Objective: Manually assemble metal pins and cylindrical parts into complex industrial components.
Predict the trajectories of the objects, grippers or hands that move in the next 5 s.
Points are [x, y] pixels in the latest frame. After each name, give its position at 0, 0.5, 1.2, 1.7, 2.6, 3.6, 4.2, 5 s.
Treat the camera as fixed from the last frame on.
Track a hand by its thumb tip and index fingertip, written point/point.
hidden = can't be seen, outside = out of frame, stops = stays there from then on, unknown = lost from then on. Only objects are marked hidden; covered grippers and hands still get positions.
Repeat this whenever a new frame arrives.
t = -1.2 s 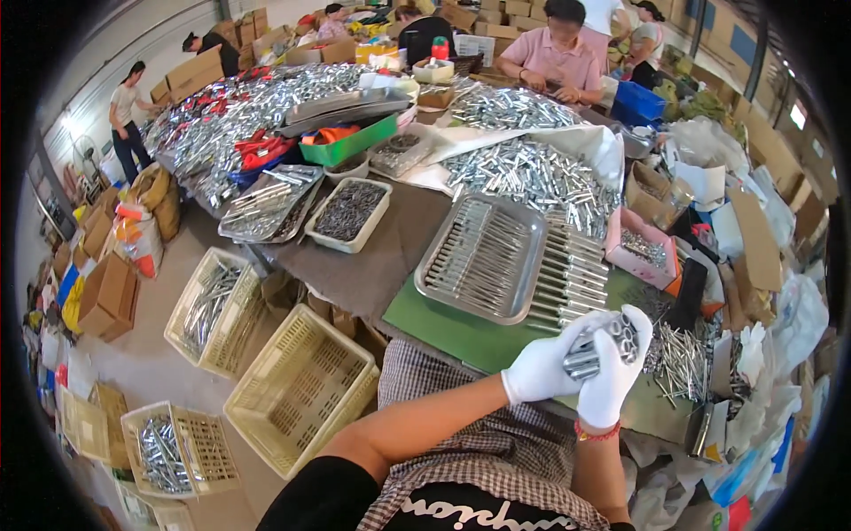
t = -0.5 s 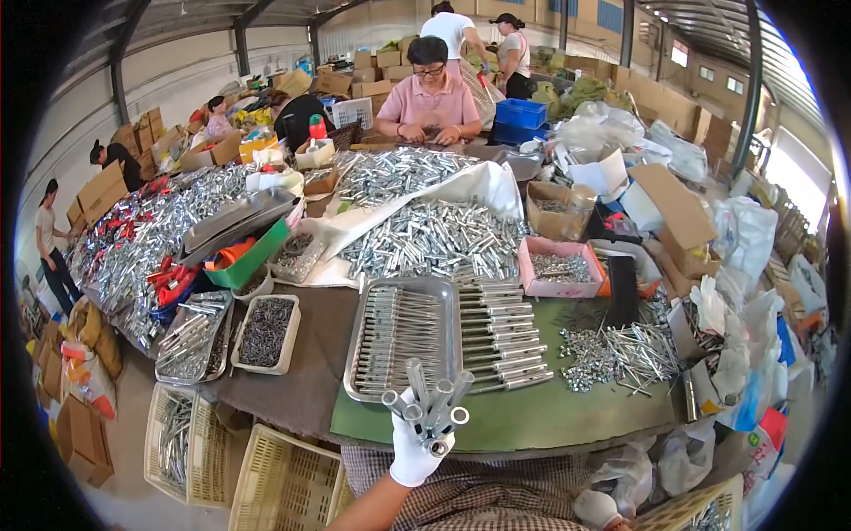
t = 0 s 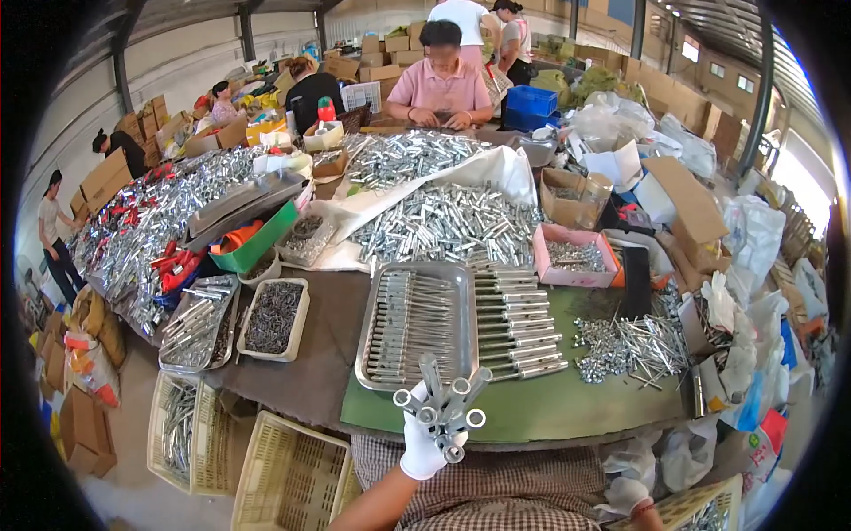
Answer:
bundle of metal tubes: [443, 408] [468, 414] [477, 408] [497, 423] [494, 423] [467, 420] [448, 418] [477, 398]
long metal pin: hidden hidden [409, 285] [470, 348] hidden hidden hidden hidden
long metal pin: hidden hidden hidden hidden hidden [540, 304] [492, 344] hidden
left hand: [422, 396]/[432, 381] [434, 389]/[454, 371] [443, 389]/[458, 373] [486, 428]/[463, 382] [485, 430]/[457, 388] [451, 402]/[455, 394] [423, 400]/[434, 391] [433, 384]/[454, 374]
right hand: [604, 492]/[610, 493] [460, 325]/[458, 319] [411, 293]/[410, 276] [477, 355]/[459, 325] [435, 320]/[425, 311] [543, 292]/[533, 260] [491, 355]/[484, 331] [411, 293]/[409, 283]

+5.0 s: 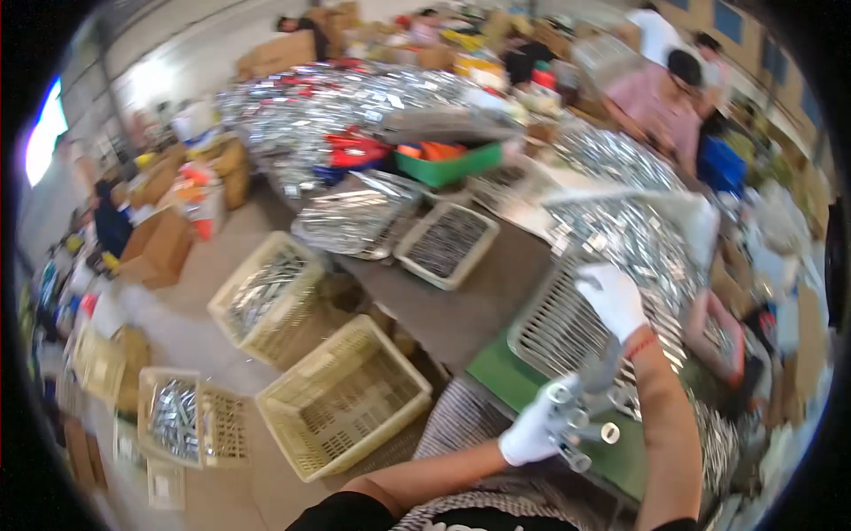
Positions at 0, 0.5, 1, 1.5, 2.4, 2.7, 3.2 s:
bundle of metal tubes: [582, 414] [595, 406] [574, 414] [571, 415] stops
long metal pin: hidden hidden hidden [588, 277] [650, 366] [635, 374] [622, 384]
left hand: [557, 382]/[575, 382] [584, 433]/[581, 369] [570, 437]/[572, 374] [570, 424]/[570, 373] [558, 404]/[569, 374] [547, 388]/[567, 376] [568, 431]/[565, 373]
right hand: [582, 288]/[582, 278] [582, 286]/[589, 279] [591, 281]/[590, 276] [592, 286]/[592, 269] [643, 378]/[666, 319] [624, 385]/[641, 343] [621, 392]/[624, 361]

